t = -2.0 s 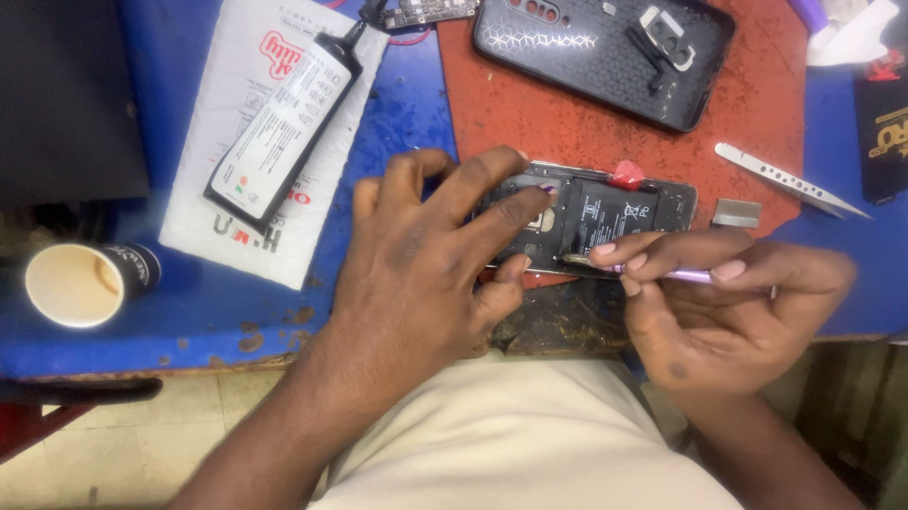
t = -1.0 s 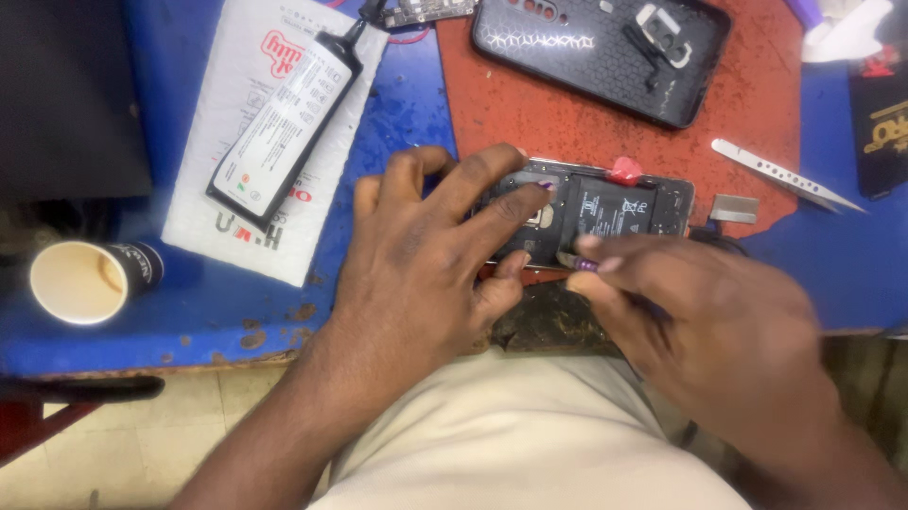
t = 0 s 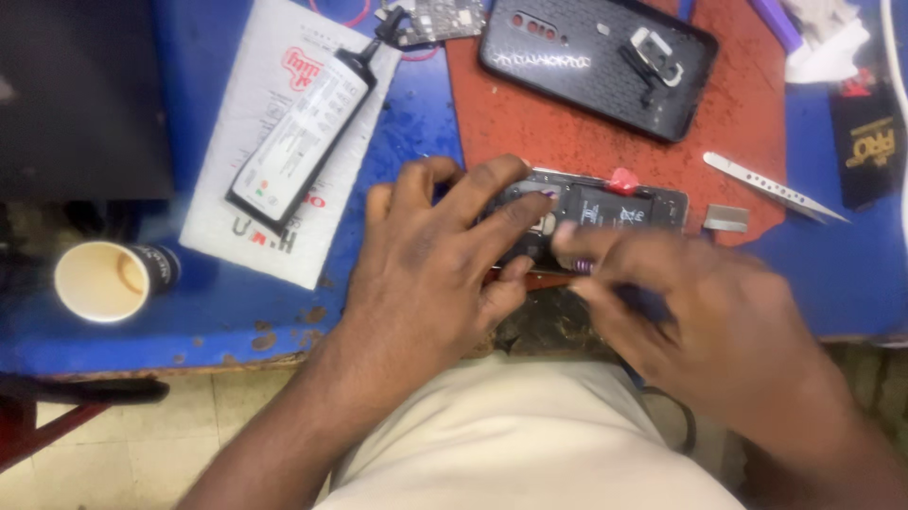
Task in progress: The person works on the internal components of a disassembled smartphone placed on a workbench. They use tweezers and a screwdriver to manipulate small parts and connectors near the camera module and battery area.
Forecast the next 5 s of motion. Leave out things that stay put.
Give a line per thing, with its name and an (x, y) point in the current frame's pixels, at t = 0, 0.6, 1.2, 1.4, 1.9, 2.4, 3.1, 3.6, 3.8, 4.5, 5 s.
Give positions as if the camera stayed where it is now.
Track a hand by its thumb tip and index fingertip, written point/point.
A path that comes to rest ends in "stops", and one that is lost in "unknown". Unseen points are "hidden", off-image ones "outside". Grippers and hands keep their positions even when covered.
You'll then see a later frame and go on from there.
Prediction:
purple precision screwdriver: (590, 266) (700, 197) (613, 175) (594, 180) (577, 169) (575, 161) (658, 118) (829, 18) (818, 17) (641, 195) (650, 211)
left hand: (522, 275)/(540, 205) (525, 275)/(506, 128) (502, 258)/(507, 200) (497, 257)/(503, 197) (479, 259)/(494, 195) (471, 259)/(496, 192) (480, 254)/(492, 197) (475, 260)/(496, 196) (474, 259)/(496, 194) (527, 267)/(515, 227) (507, 255)/(494, 242)
right hand: (583, 291)/(610, 278) (657, 196)/(733, 166) (583, 183)/(639, 144) (561, 191)/(602, 157) (540, 186)/(572, 152) (527, 184)/(553, 134) (620, 130)/(642, 98) (780, 36)/(781, 17) (774, 45)/(789, 12) (625, 194)/(693, 145) (604, 212)/(696, 182)

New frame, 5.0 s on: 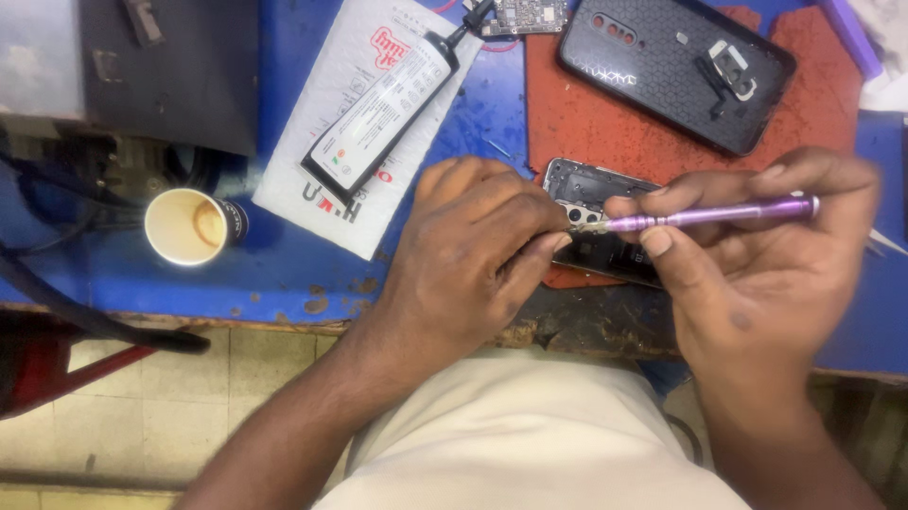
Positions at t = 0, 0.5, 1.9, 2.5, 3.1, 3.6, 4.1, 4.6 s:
purple precision screwdriver: (705, 215) (717, 219) (580, 249) (600, 250) (652, 243) (695, 248) (654, 281) (617, 268)
left hand: (563, 243)/(554, 228) (537, 229)/(529, 219) (503, 240)/(499, 227) (514, 245)/(503, 230) (523, 254)/(511, 241) (527, 253)/(513, 237) (526, 248)/(518, 235) (521, 250)/(529, 235)
right hand: (659, 213)/(755, 192) (665, 219)/(768, 198) (559, 264)/(589, 257) (575, 262)/(596, 233) (617, 245)/(697, 217) (652, 247)/(730, 216) (624, 277)/(676, 269) (600, 283)/(643, 277)

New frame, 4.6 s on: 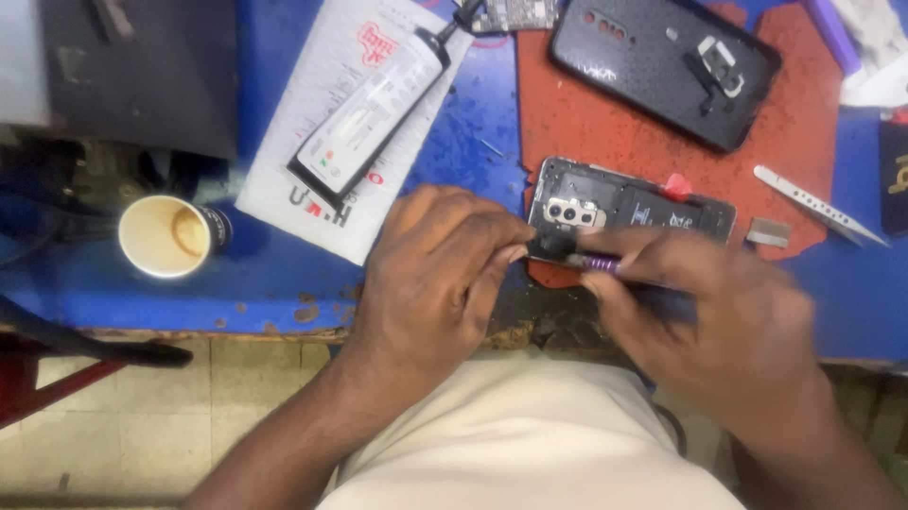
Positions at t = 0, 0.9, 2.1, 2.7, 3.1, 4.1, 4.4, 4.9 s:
purple precision screwdriver: (613, 265) (651, 258) (650, 245) (630, 228) (637, 225) (866, 48) (894, 91) (833, 166)
left hand: (514, 249)/(522, 233) (525, 261)/(519, 249) (534, 278)/(533, 223) (535, 291)/(548, 252) (531, 290)/(554, 246) outside (703, 81)/(731, 25) (715, 180)/(714, 156)
right hand: (595, 280)/(639, 274) (614, 266)/(657, 239) (622, 242)/(674, 233) (573, 229)/(640, 200) (583, 235)/(630, 212) (814, 89)/(892, 35) (850, 112)/(868, 106) (791, 189)/(895, 145)

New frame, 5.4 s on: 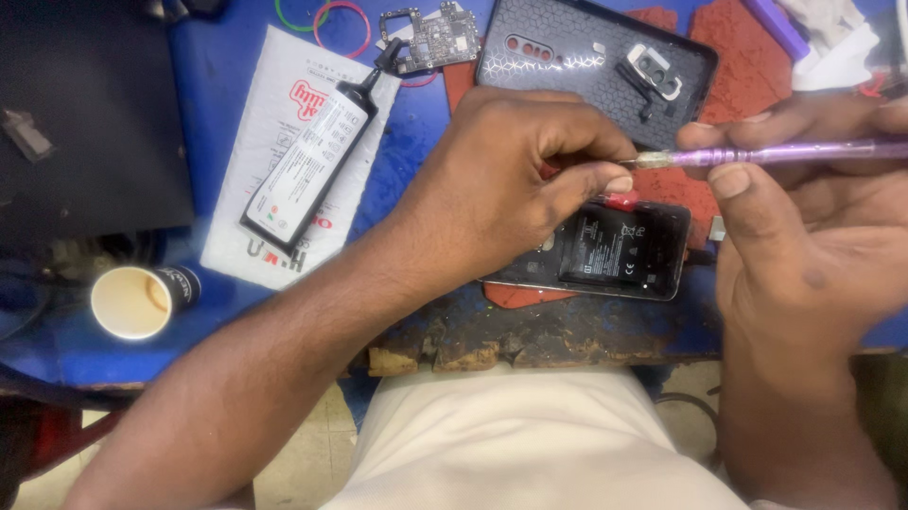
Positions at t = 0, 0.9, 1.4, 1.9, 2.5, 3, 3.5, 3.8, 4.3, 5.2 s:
purple precision screwdriver: (777, 153) (780, 173) (766, 171) (764, 173) (764, 174) (662, 207) (647, 214) (614, 210) (602, 208) (777, 116)
left hand: (626, 179)/(629, 163) (593, 137)/(592, 128) (604, 198)/(595, 174) (610, 202)/(601, 182) (611, 199)/(597, 180) (577, 94)/(543, 94) (587, 104)/(555, 94) (582, 108)/(567, 94) (582, 104)/(555, 96) (597, 148)/(543, 128)
right hand: (734, 180)/(845, 121) (729, 162)/(757, 150) (730, 182)/(769, 154) (735, 178)/(768, 157) (730, 181)/(767, 159) (625, 205)/(690, 171) (608, 223)/(642, 198) (600, 215)/(643, 191) (595, 223)/(635, 195) (715, 119)/(719, 107)

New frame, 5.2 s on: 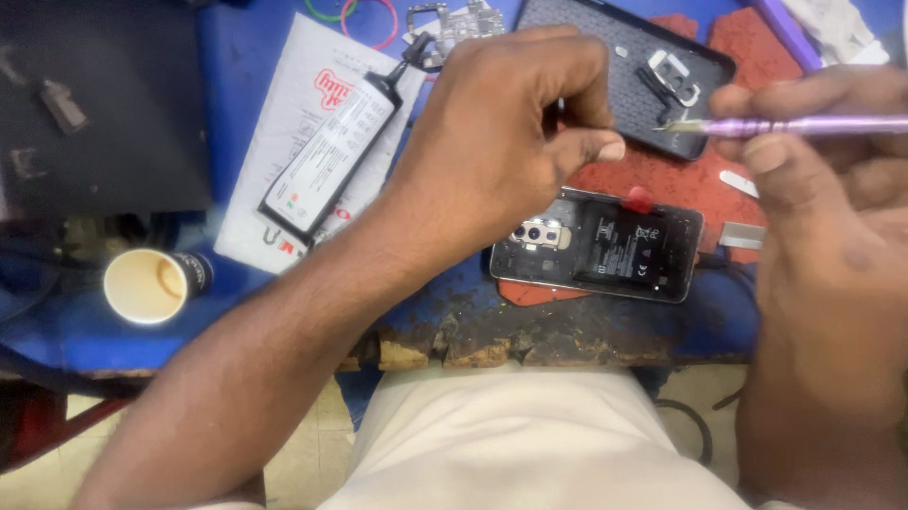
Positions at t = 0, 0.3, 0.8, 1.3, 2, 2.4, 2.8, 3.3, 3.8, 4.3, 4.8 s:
purple precision screwdriver: (802, 126) (772, 150) (775, 151) (671, 242) (649, 245) (608, 237) (654, 229) (746, 198) (767, 187) (759, 194) (776, 199)
left hand: (623, 151)/(573, 130) (628, 164)/(574, 147) (622, 169)/(579, 148) (611, 125)/(576, 103) (616, 131)/(582, 111) (614, 129)/(586, 110) (607, 125)/(589, 113) (613, 154)/(575, 128) (635, 189)/(594, 153) (641, 208)/(602, 155) (642, 211)/(594, 158)
right hand: (740, 127)/(745, 116) (717, 152)/(733, 138) (722, 154)/(740, 144) (635, 231)/(684, 220) (619, 239)/(656, 220) (601, 244)/(632, 237) (606, 236)/(654, 214) (678, 202)/(698, 171) (711, 169)/(717, 171) (702, 187)/(720, 176) (731, 188)/(760, 175)

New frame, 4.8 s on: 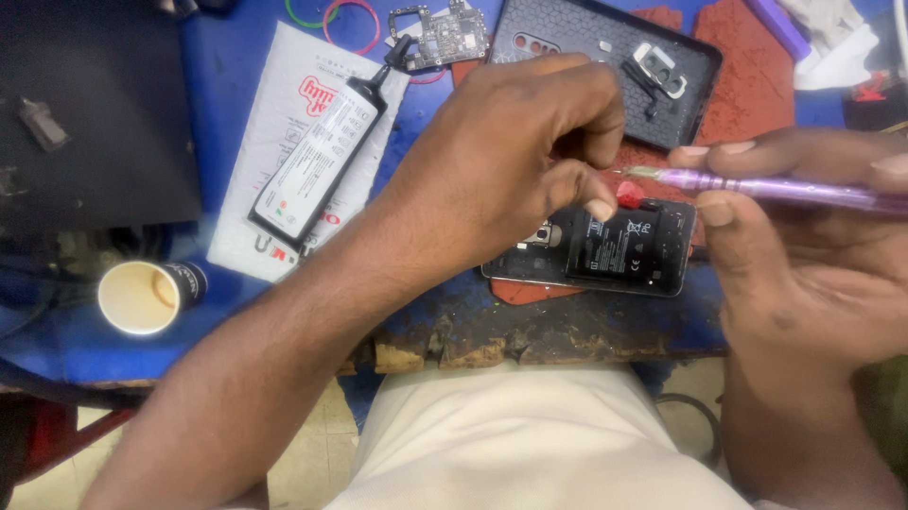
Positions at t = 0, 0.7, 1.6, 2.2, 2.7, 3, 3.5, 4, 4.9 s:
purple precision screwdriver: (769, 190) (747, 209) (617, 263) (572, 254) (635, 213) (681, 184) (794, 26) (783, 108) (773, 145)
left hand: (631, 206)/(579, 154) (626, 198)/(579, 158) (542, 43)/(522, 39) (551, 52)/(529, 33) (544, 41)/(533, 29) (542, 48)/(534, 32) (550, 53)/(545, 51) (641, 178)/(640, 100) (630, 171)/(621, 161)
right hand: (722, 180)/(752, 165) (685, 194)/(738, 182) (601, 263)/(646, 261) (577, 277)/(600, 263) (562, 278)/(590, 257) (617, 183)/(638, 165) (753, 48)/(753, 21) (777, 139)/(805, 136) (741, 174)/(782, 160)

